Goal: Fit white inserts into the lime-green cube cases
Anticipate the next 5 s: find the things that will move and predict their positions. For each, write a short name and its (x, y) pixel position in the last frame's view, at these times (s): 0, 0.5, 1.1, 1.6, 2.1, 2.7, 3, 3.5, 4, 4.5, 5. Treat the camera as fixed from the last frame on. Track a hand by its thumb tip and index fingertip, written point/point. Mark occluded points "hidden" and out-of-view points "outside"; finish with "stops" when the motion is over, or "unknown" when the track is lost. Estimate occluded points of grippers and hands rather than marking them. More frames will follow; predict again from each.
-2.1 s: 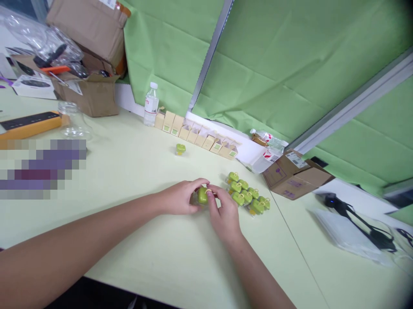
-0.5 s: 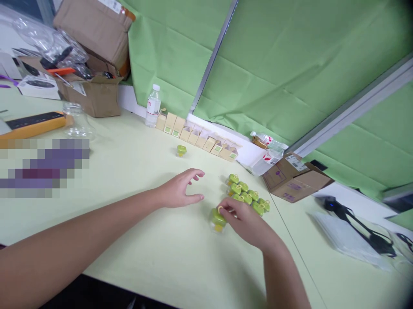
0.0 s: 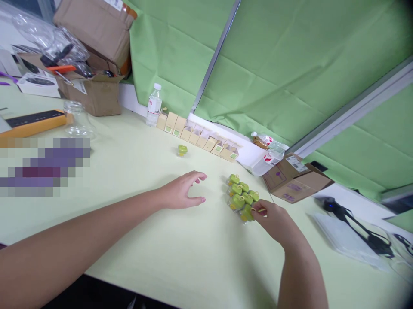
lime-green cube case: (183, 149) (183, 149) (185, 152) (201, 191) (191, 167) (197, 180) (200, 183) (203, 183) (203, 183) (204, 186) (199, 183)
white insert: hidden hidden hidden hidden (194, 173) (198, 186) (201, 188) hidden hidden hidden (207, 188)
clear plastic cover: (182, 154) (182, 154) (183, 157) hidden hidden (193, 160) stops
left hand: (203, 200)/(208, 180) (197, 186)/(199, 174) (188, 149)/(186, 149) (202, 183)/(201, 186) (190, 161)/(188, 166) (197, 171)/(195, 175) (194, 190)/(209, 176) (194, 190)/(210, 177) (195, 189)/(212, 180) (194, 194)/(212, 181) (200, 194)/(205, 183)
right hand: (254, 212)/(254, 213) (250, 199)/(252, 197) (203, 206)/(199, 206) (192, 194)/(195, 181) (197, 186)/(209, 171) (195, 186)/(194, 184) (199, 185)/(195, 185) (198, 185)/(193, 188) (197, 185)/(195, 190) (201, 190)/(198, 191) (202, 189)/(199, 187)

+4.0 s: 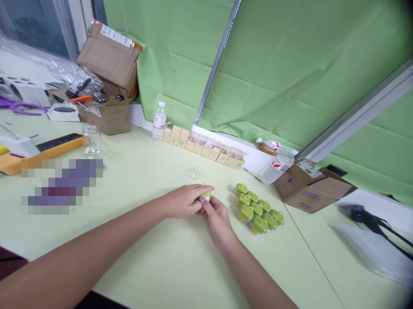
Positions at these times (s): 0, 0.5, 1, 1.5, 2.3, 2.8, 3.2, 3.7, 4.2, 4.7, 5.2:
lime-green cube case: (205, 196) (207, 199) (201, 196) (199, 186) (199, 186) (198, 184) (205, 186) (207, 188) (207, 192) stops
white insert: hidden hidden (212, 200) (212, 197) (204, 205) stops
left hand: (199, 201)/(216, 191) (199, 207)/(217, 192) (205, 207)/(209, 195) (203, 196)/(205, 182) (199, 194)/(203, 181) (200, 193)/(204, 179) (207, 197)/(208, 182) (207, 198)/(208, 184) (206, 201)/(210, 185) (204, 200)/(212, 184) (206, 199)/(214, 193)
right hand: (201, 197)/(200, 202) (205, 202)/(203, 203) (207, 201)/(204, 199) (206, 200)/(208, 194) (207, 212)/(200, 195) (207, 208)/(204, 194) (209, 199)/(208, 189) (212, 194)/(213, 191) (213, 194)/(213, 192) (215, 193)/(211, 190) (213, 194)/(211, 189)

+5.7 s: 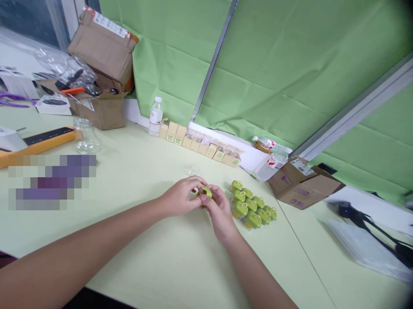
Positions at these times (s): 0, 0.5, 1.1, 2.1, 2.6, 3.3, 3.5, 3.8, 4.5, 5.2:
small gold ring loop: hidden (199, 182) (197, 180) (196, 182) (197, 182) (197, 181) (196, 179) (197, 180) (199, 183) (202, 191)
left hand: (200, 197)/(203, 196) (200, 185)/(196, 185) (201, 184)/(195, 184) (201, 186)/(198, 183) (200, 185)/(198, 183) (200, 184)/(198, 182) (200, 183)/(197, 180) (199, 182)/(197, 180) (202, 186)/(199, 182) (200, 193)/(206, 193)
right hand: (203, 195)/(206, 189) (212, 187)/(210, 187) (209, 189)/(208, 188) (205, 192)/(206, 189) (203, 193)/(205, 189) (204, 193)/(211, 185) (203, 194)/(213, 182) (202, 196)/(211, 184) (202, 198)/(202, 189) (204, 196)/(198, 196)

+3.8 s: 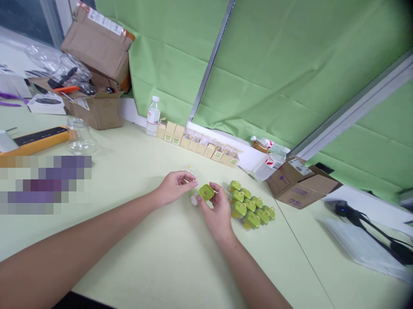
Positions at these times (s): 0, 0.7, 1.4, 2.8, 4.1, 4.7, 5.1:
lime-green cube case: (206, 192) (204, 194) (198, 194) stops
small gold ring loop: (195, 180) (197, 183) (200, 192) (206, 190) hidden hidden hidden
left hand: (197, 183)/(196, 181) (200, 187)/(197, 183) (198, 194)/(204, 194) (196, 199)/(203, 188) (196, 203)/(207, 188) (195, 202)/(207, 187) (194, 201)/(206, 191)
right hand: (200, 197)/(209, 184) (200, 198)/(200, 190) (202, 197)/(196, 197) (211, 190)/(211, 190) (204, 199)/(195, 197) stops

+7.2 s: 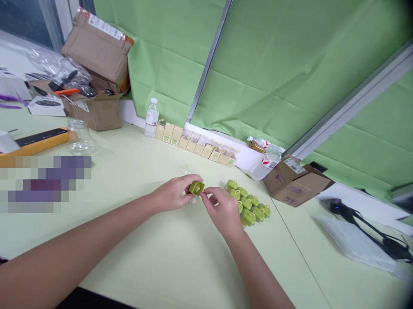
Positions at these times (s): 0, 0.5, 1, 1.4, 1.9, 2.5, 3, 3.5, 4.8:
lime-green cube case: (197, 188) (200, 191) (201, 194) (202, 195) (200, 194) (197, 195) (185, 176) (187, 180) (189, 194)
white insert: (193, 199) (193, 199) (193, 199) (193, 199) (193, 199) (193, 198) (194, 197) (205, 186) (195, 195)
left hand: (192, 195)/(203, 183) (195, 198)/(207, 186) (194, 192)/(203, 183) (201, 190)/(196, 192) (199, 191)/(195, 188) (202, 205)/(210, 186) (193, 184)/(192, 171) (194, 188)/(195, 175) (191, 197)/(194, 192)
right hand: (203, 195)/(203, 193) (201, 191)/(200, 188) (201, 193)/(201, 193) (200, 193)/(201, 194) (199, 192)/(200, 193) (199, 191)/(198, 193) (193, 201)/(193, 192) (201, 191)/(207, 180) (194, 196)/(190, 190)

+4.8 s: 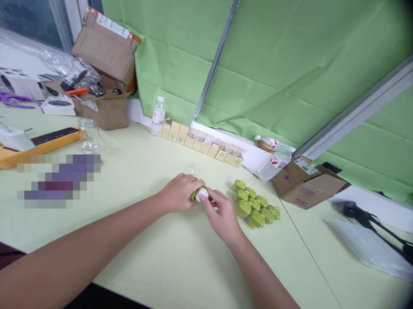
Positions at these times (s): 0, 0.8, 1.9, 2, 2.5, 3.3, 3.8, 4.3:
left hand: (198, 197)/(202, 192) (201, 201)/(205, 193) (200, 203)/(205, 194) (200, 202)/(205, 194) (206, 200)/(206, 192) (206, 201)/(214, 190) (209, 203)/(214, 190) (206, 202)/(213, 189)
right hand: (202, 196)/(198, 190) (203, 197)/(203, 193) (201, 199)/(201, 194) (201, 198)/(203, 193) (212, 188)/(212, 188) (206, 195)/(208, 187) stops

